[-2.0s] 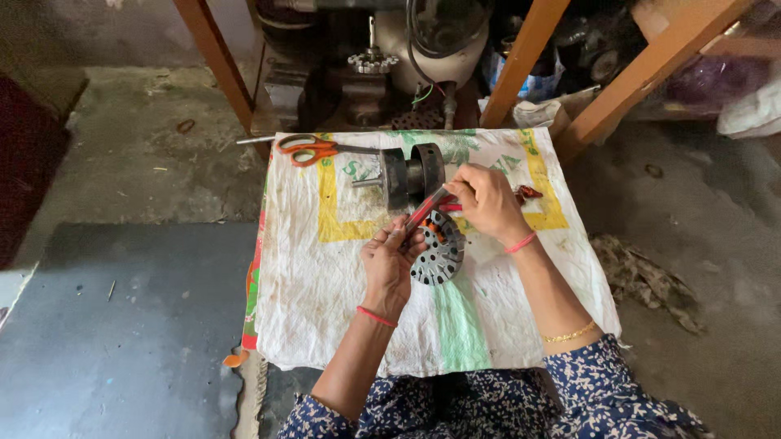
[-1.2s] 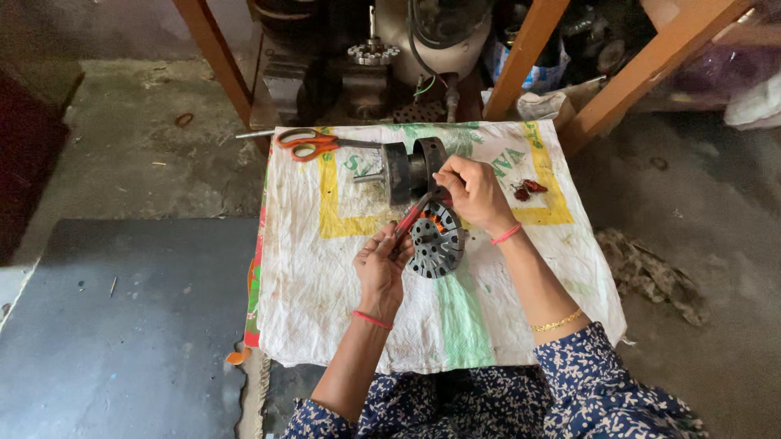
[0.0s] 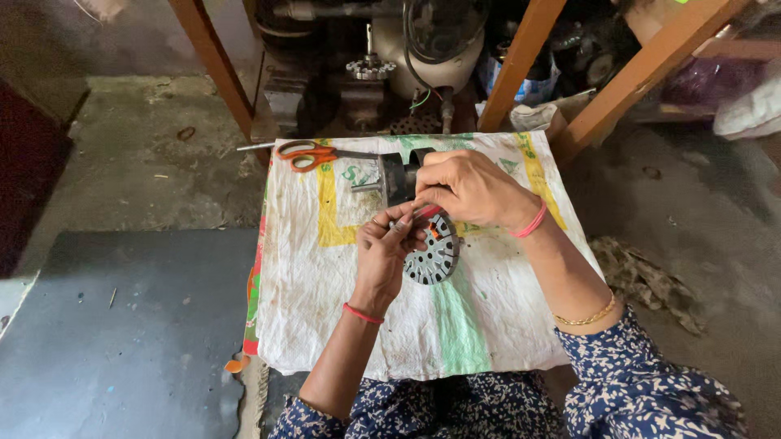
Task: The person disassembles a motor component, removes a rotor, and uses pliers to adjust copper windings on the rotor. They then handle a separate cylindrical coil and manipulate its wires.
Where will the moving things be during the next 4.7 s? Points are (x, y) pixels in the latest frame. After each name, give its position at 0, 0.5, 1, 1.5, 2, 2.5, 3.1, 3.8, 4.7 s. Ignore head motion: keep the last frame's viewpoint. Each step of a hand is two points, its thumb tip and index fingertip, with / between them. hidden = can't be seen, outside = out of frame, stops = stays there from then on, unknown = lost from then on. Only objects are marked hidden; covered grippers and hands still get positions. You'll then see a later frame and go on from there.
red and silver metal chisel: (422, 213) (436, 221) (422, 218) (424, 240) (425, 219) (419, 231) (412, 238) (412, 240) (424, 218)
left hand: (409, 216)/(417, 208) (403, 223)/(415, 213) (404, 235)/(403, 223) (423, 245)/(422, 232) (411, 236)/(412, 211) (429, 249)/(426, 226) (412, 253)/(413, 244) (407, 235)/(414, 247) (417, 220)/(420, 220)
right hand: (419, 198)/(424, 196) (433, 198)/(432, 196) (436, 236)/(445, 238) (427, 228)/(430, 221) (437, 228)/(433, 223) (424, 234)/(432, 236) (424, 244)/(432, 243) (424, 253)/(429, 230) (462, 235)/(450, 208)

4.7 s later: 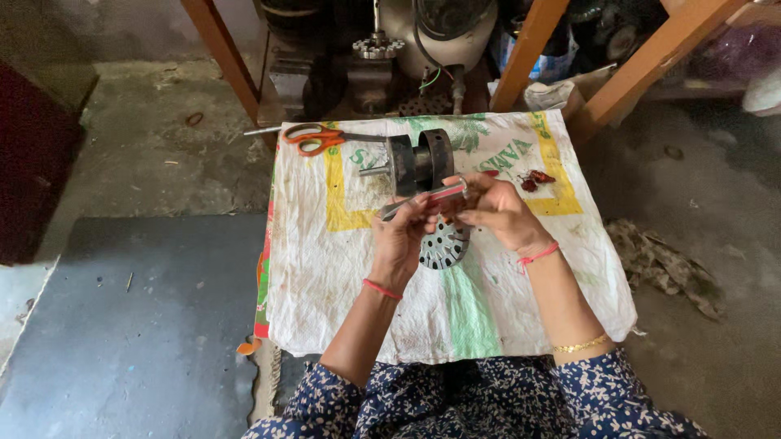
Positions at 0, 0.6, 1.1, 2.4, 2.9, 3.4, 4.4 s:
red and silver metal chisel: (425, 199) (440, 181) (434, 163) (407, 186) (455, 170) (433, 138) hidden
left hand: (418, 201)/(421, 201) (432, 185)/(432, 176) (445, 164)/(436, 154) (412, 204)/(407, 198) (447, 171)/(448, 166) (427, 145)/(421, 138) (437, 190)/(417, 183)
right hand: (463, 216)/(451, 188) (460, 204)/(455, 201) (453, 181)/(449, 173) (427, 191)/(432, 192) (467, 194)/(458, 181) (449, 178)/(450, 175) (437, 194)/(436, 190)

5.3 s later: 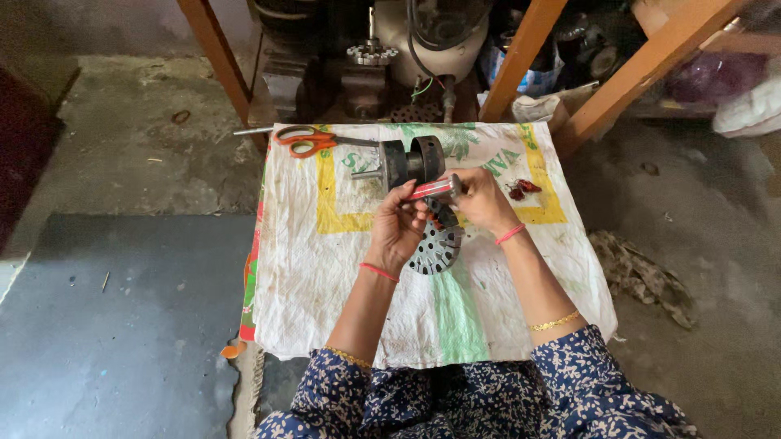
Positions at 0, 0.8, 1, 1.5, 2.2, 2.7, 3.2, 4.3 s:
red and silver metal chisel: (422, 191) (424, 187) (373, 222) (343, 239) (352, 232) stops
left hand: (407, 186)/(412, 184) (403, 185)/(410, 181) (356, 208)/(361, 213) (341, 213)/(335, 212) (401, 253)/(382, 228) (432, 214)/(430, 214) (450, 212)/(447, 211) (390, 201)/(385, 205)
right hand: (443, 195)/(434, 188) (451, 187)/(446, 181) (434, 227)/(438, 224) (415, 244)/(421, 231) (445, 209)/(442, 205) (446, 229)/(448, 212) (462, 222)/(466, 216) (436, 206)/(440, 200)

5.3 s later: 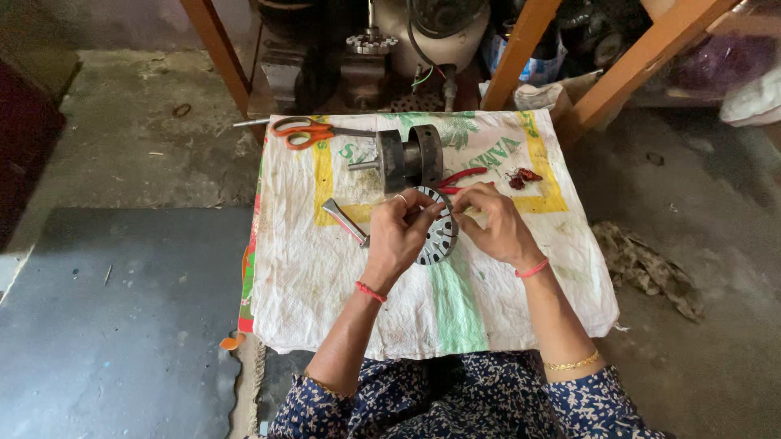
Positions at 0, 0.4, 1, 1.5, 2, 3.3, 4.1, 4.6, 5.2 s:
red and silver metal chisel: (347, 223) (347, 223) (347, 223) (347, 223) (339, 211) (364, 213) (360, 218) stops
left hand: (438, 206)/(433, 210) (432, 205)/(429, 212) (374, 211)/(371, 219) (402, 272)/(389, 253) (375, 242)/(364, 227) (365, 243)/(365, 226) (381, 239)/(362, 218) (387, 240)/(368, 226) (386, 240)/(369, 230)
right hand: (458, 219)/(457, 208) (470, 209)/(471, 202) (440, 187)/(443, 184) (470, 213)/(465, 197) (465, 219)/(464, 211) (462, 215)/(464, 209) (455, 218)/(457, 214) (467, 216)/(470, 215) (476, 187)/(477, 191)

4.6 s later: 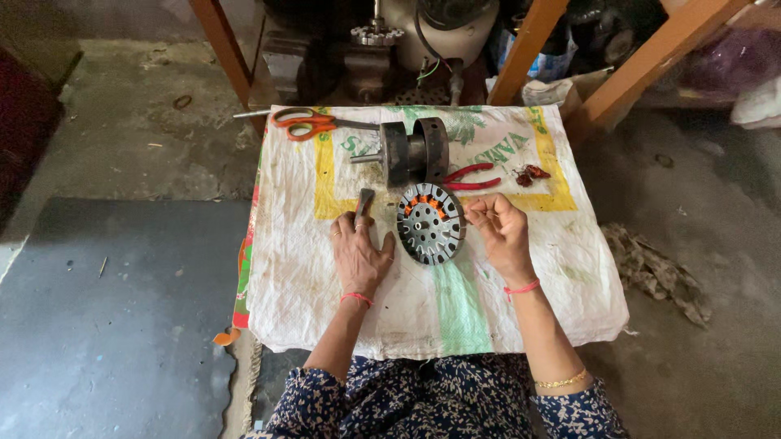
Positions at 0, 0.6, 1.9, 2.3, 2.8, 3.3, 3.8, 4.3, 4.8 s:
left hand: (389, 236)/(369, 221) (388, 235)/(370, 225) (477, 283)/(410, 219) (451, 259)/(421, 201) (454, 254)/(415, 199) stops
right hand: (471, 213)/(474, 212) (481, 182)/(482, 187) (457, 215)/(461, 201) (462, 200)/(464, 197) (448, 178)/(452, 178) (469, 164)/(474, 162) (440, 213)/(449, 185) (444, 206)/(453, 206) (469, 170)/(475, 174)

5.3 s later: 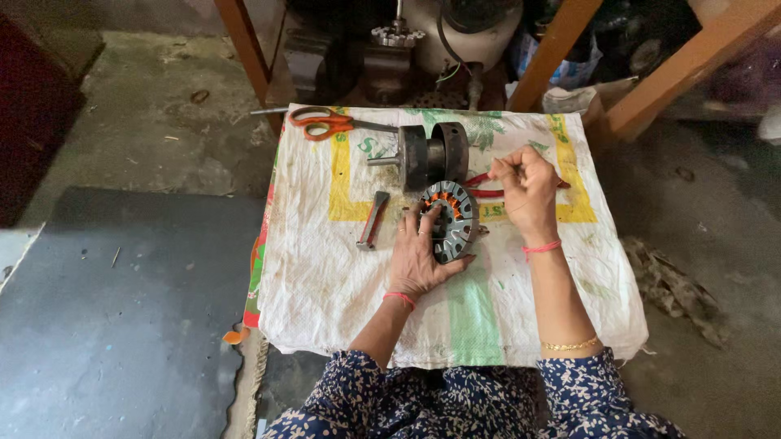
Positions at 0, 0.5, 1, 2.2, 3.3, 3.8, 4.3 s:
right hand: (494, 158)/(500, 167) (482, 156)/(484, 158) (494, 205)/(495, 162) (485, 178)/(498, 181) (469, 218)/(478, 168) (449, 220)/(459, 207) (475, 210)/(486, 209)

